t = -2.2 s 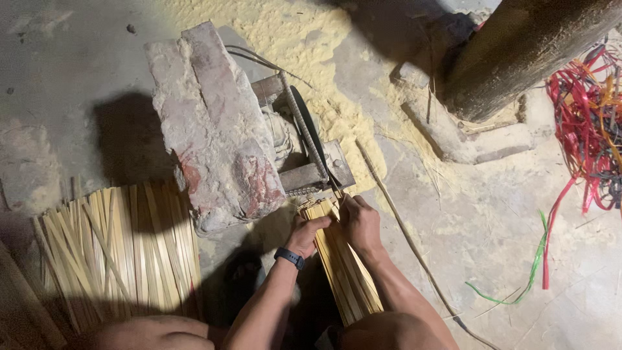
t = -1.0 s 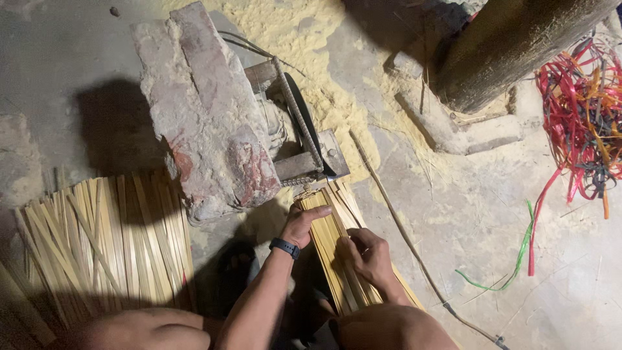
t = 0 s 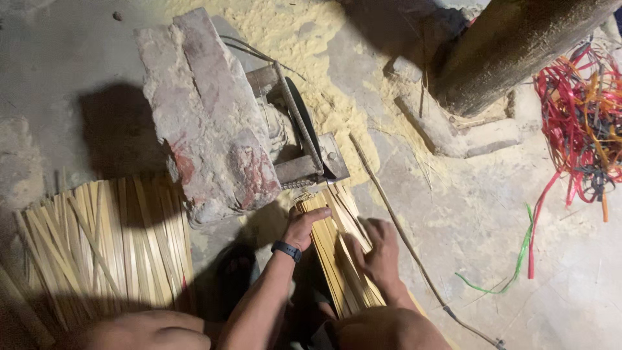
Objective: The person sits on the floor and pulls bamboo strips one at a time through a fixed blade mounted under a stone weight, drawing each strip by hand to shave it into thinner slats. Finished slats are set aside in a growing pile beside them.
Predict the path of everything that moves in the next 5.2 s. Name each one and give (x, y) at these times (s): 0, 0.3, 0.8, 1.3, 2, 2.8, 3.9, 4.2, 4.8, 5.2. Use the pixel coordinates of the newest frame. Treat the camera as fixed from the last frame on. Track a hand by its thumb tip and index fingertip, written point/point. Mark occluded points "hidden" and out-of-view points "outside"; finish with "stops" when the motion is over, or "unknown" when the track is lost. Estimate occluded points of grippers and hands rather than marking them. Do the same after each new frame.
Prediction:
right hand: (356, 236)/(362, 220) (350, 221)/(349, 214) (357, 225)/(358, 213) (342, 204)/(341, 196) (348, 242)/(346, 239) (366, 224)/(365, 213) (348, 215)/(346, 209) (341, 207)/(340, 199) (345, 216)/(343, 211) (345, 212)/(343, 204)

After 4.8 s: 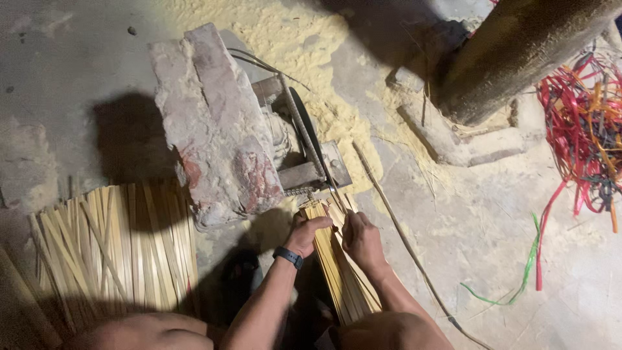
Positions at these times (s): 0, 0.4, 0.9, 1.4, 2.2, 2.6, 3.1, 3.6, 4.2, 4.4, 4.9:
left hand: (331, 219)/(331, 211) (329, 221)/(330, 213) (334, 216)/(337, 209) (332, 215)/(319, 213) (332, 214)/(300, 212) (334, 210)/(320, 208) (335, 215)/(334, 210) (336, 216)/(336, 210) (333, 212)/(332, 208) (334, 216)/(334, 207) (331, 217)/(326, 209)
right hand: (348, 223)/(346, 217) (348, 219)/(346, 210) (354, 251)/(360, 232) (345, 211)/(341, 203) (353, 226)/(352, 216) (344, 222)/(345, 206) (349, 220)/(348, 209) (357, 245)/(362, 227) (343, 213)/(340, 199) (358, 240)/(365, 223) (358, 239)/(358, 234)

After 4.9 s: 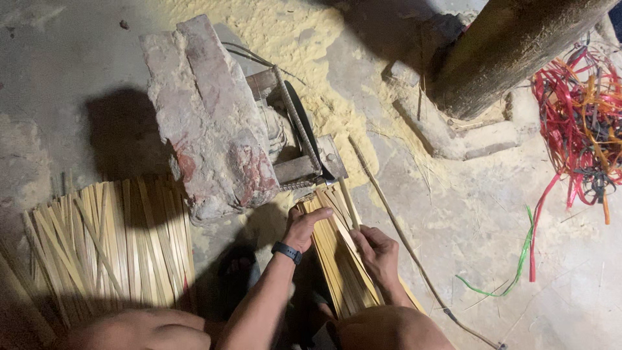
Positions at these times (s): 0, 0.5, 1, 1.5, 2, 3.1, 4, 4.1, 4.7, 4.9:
left hand: (328, 212)/(323, 204) (325, 209)/(326, 206) (332, 207)/(333, 204) (329, 206)/(330, 203) (330, 207)/(294, 208) (333, 208)/(335, 203) (332, 207)/(333, 201) (333, 209)/(335, 204) (330, 206)/(299, 205) (333, 207)/(329, 207)
right hand: (355, 233)/(355, 228) (337, 200)/(341, 210) (349, 232)/(346, 221) (352, 223)/(347, 210) (337, 203)/(337, 197) (358, 227)/(360, 212) (346, 236)/(344, 229) (349, 232)/(346, 224) (353, 230)/(358, 215) (346, 240)/(345, 233)

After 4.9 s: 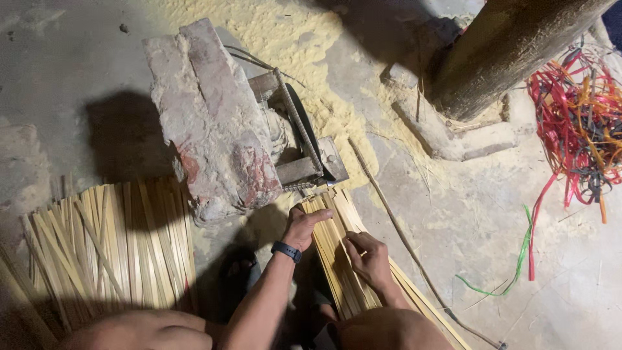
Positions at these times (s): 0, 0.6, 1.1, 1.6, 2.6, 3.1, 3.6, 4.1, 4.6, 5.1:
bundle of bamboo strips: (335, 259) (334, 259) (336, 260) (335, 258) (337, 259) (338, 259) (331, 260) (322, 266) (336, 262) (337, 262)
left hand: (334, 209)/(330, 209) (328, 205)/(327, 200) (333, 209)/(334, 204) (333, 209)/(330, 207) (333, 211)/(332, 196) (333, 212)/(332, 203) (323, 215)/(321, 211) (302, 226)/(309, 214) (323, 216)/(325, 211) (328, 212)/(295, 214)
right hand: (347, 241)/(345, 234) (335, 202)/(335, 188) (351, 223)/(349, 216) (352, 237)/(360, 223) (350, 227)/(346, 220) (353, 239)/(359, 223) (343, 248)/(340, 237) (324, 262)/(322, 253) (347, 233)/(346, 225) (344, 214)/(345, 210)

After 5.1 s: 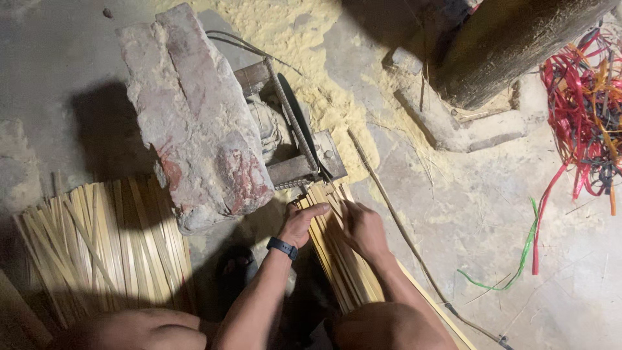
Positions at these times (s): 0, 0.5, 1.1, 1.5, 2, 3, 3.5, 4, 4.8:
left hand: (326, 206)/(293, 207) (328, 208)/(297, 204) (326, 206)/(326, 198) (328, 203)/(290, 203) (327, 205)/(330, 198) (326, 209)/(328, 199) (330, 209)/(329, 197) (325, 206)/(321, 198) (330, 202)/(331, 199)
right hand: (343, 209)/(343, 205) (341, 210)/(340, 198) (347, 231)/(344, 222) (335, 195)/(331, 192) (348, 226)/(345, 223) (344, 237)/(341, 231) (347, 234)/(343, 232) (349, 230)/(349, 225) (353, 215)/(355, 208)

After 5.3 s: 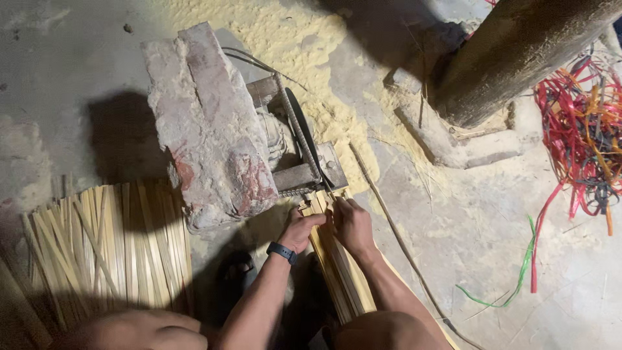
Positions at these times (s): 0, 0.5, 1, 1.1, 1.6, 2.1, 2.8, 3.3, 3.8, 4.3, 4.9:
left hand: (325, 216)/(307, 204) (331, 215)/(329, 205) (330, 217)/(294, 212) (329, 217)/(293, 212) (327, 216)/(292, 210) (332, 213)/(322, 208) (335, 215)/(314, 208) (330, 219)/(332, 206) (330, 215)/(293, 208) (338, 213)/(297, 209) (330, 215)/(292, 211)
right hand: (336, 212)/(335, 204) (348, 235)/(343, 229) (347, 227)/(345, 214) (354, 239)/(357, 228) (348, 225)/(346, 221) (348, 232)/(352, 218) (345, 222)/(348, 218) (355, 244)/(351, 235) (338, 206)/(339, 209) (345, 252)/(351, 237) (342, 211)/(339, 208)

